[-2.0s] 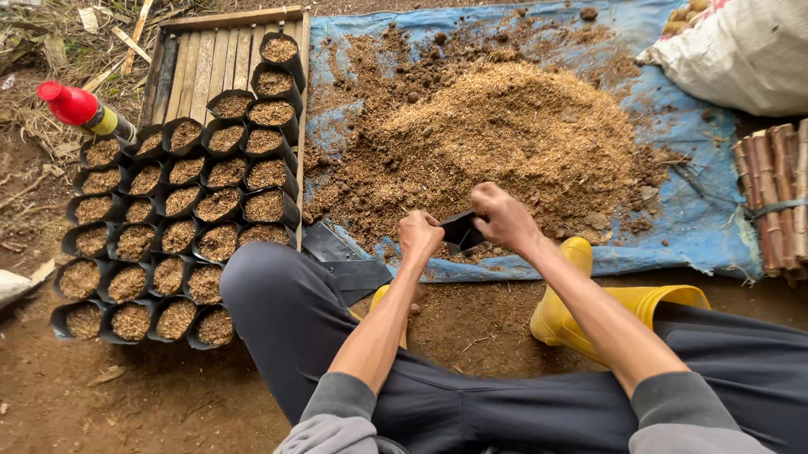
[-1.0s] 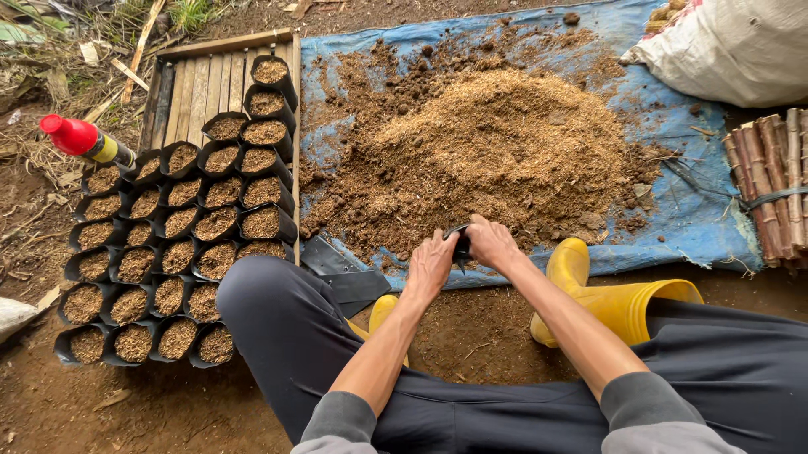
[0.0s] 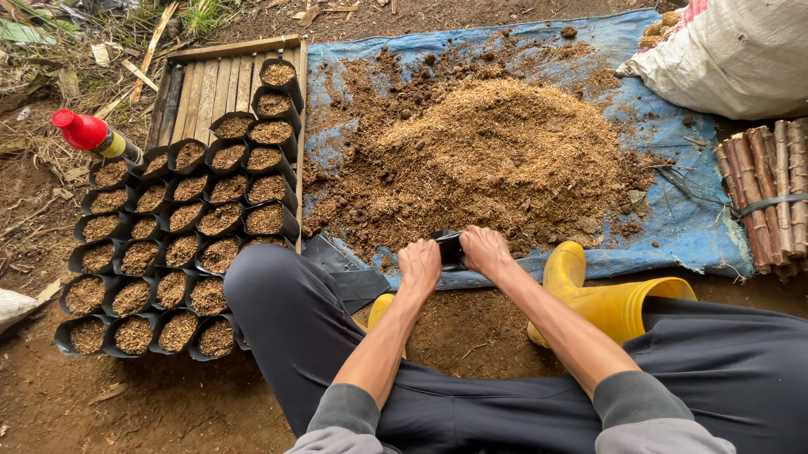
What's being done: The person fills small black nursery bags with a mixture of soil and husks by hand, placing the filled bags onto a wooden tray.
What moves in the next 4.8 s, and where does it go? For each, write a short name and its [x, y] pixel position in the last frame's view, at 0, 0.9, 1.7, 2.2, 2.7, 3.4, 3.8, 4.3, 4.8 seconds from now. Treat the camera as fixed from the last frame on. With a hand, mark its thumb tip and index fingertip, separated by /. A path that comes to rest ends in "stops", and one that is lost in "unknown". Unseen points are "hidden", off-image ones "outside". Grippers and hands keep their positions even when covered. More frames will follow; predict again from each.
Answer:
small black nursery bag: [449, 251] [455, 250] [447, 216] [432, 200] [421, 198] [435, 220] [449, 203] stops
left hand: [432, 249]/[429, 263] [445, 252]/[441, 253] [430, 209]/[427, 213] [412, 203]/[410, 202] [402, 204]/[395, 185] [415, 216]/[416, 216] [428, 198]/[429, 202] [433, 191]/[435, 197] [435, 192]/[437, 197]
right hand: [472, 252]/[473, 248] [469, 263]/[467, 256] [477, 171]/[484, 170] [423, 169]/[441, 137] [432, 172]/[444, 159] [465, 145]/[466, 153] [463, 137]/[452, 142] [465, 151]/[455, 153] [460, 159]/[457, 161]

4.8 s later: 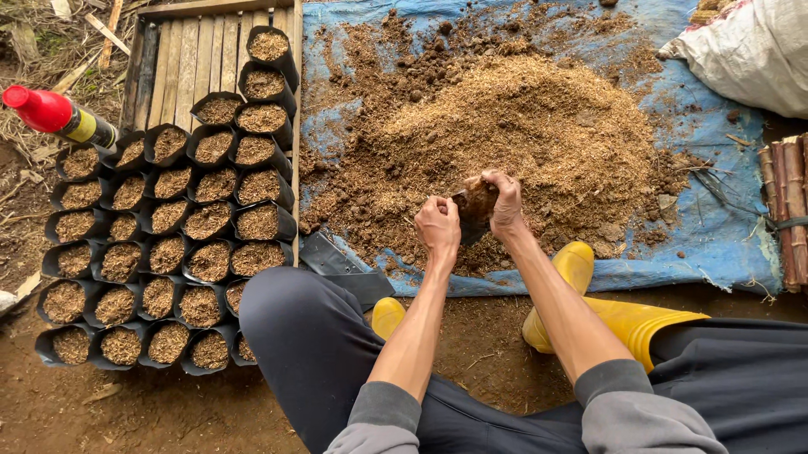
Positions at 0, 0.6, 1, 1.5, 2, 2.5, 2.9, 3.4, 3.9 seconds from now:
left hand: [450, 205]/[452, 209] [454, 204]/[456, 209] [452, 204]/[453, 209] [440, 202]/[441, 206] [448, 221]/[436, 217] [442, 212]/[440, 219] [440, 215]/[440, 221] [443, 215]/[443, 220] [450, 209]/[451, 215]
right hand: [483, 174]/[480, 177] [492, 171]/[478, 180] [468, 188]/[460, 196] [479, 188]/[484, 183] [482, 207]/[478, 204] [510, 161]/[520, 159] [483, 171]/[514, 157] [504, 167]/[514, 173] [502, 175]/[498, 175]

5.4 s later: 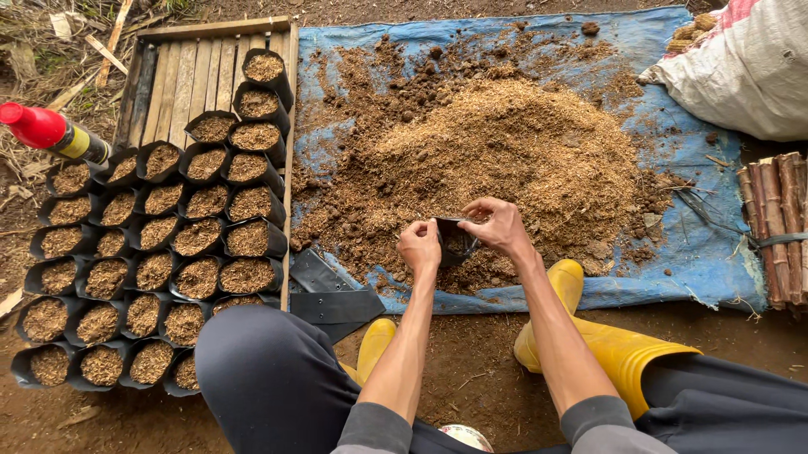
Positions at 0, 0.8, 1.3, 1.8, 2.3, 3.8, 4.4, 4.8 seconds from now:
left hand: [435, 222]/[436, 226] [431, 236]/[429, 256] [432, 231]/[434, 251] [431, 227]/[435, 247] [422, 234]/[425, 252] [426, 224]/[429, 238] stops
right hand: [462, 222]/[465, 211] [489, 196]/[497, 184] [490, 198]/[530, 193] [481, 221]/[497, 203] [493, 204]/[503, 207] [518, 181]/[502, 191] [487, 204]/[498, 195] [474, 229]/[487, 218]

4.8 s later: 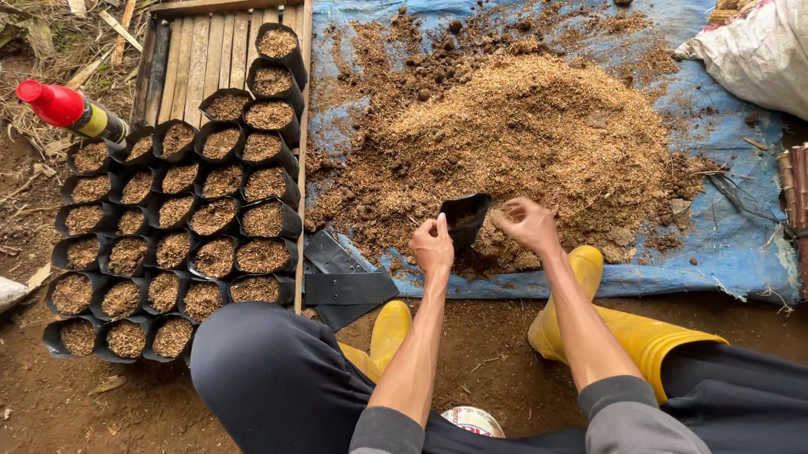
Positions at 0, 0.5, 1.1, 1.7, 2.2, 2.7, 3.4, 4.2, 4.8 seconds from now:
left hand: [441, 217]/[448, 231] [436, 219]/[443, 231] [439, 218]/[446, 231] [440, 219]/[447, 230] [442, 219]/[448, 230] [444, 216]/[452, 227] [440, 214]/[446, 225] [462, 217]/[460, 216] [459, 206]/[459, 211]
right hand: [493, 218]/[506, 207] [488, 226]/[508, 200] [509, 213]/[520, 216] [525, 218]/[529, 185] [525, 222]/[533, 204] [527, 200]/[516, 183] [506, 191]/[499, 177] [547, 193]/[557, 177] [519, 177]/[534, 179]

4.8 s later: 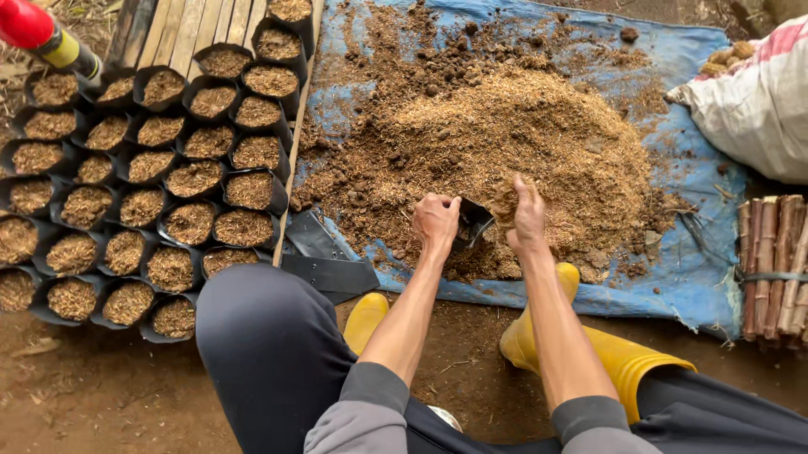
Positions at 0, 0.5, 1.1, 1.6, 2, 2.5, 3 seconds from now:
small black nursery bag: [472, 222] [459, 219] [459, 221] [455, 227] [451, 222] [421, 214] [420, 198]
left hand: [458, 204]/[456, 208] [448, 196]/[450, 202] [446, 198]/[447, 202] [439, 223]/[434, 224] [429, 216]/[432, 229] [413, 232]/[411, 238] [412, 204]/[410, 209]
right hand: [521, 184]/[531, 189] [473, 185]/[471, 179] [477, 189]/[470, 191] [463, 218]/[458, 196] [467, 218]/[480, 199] [448, 203]/[441, 194] [393, 113]/[391, 101]

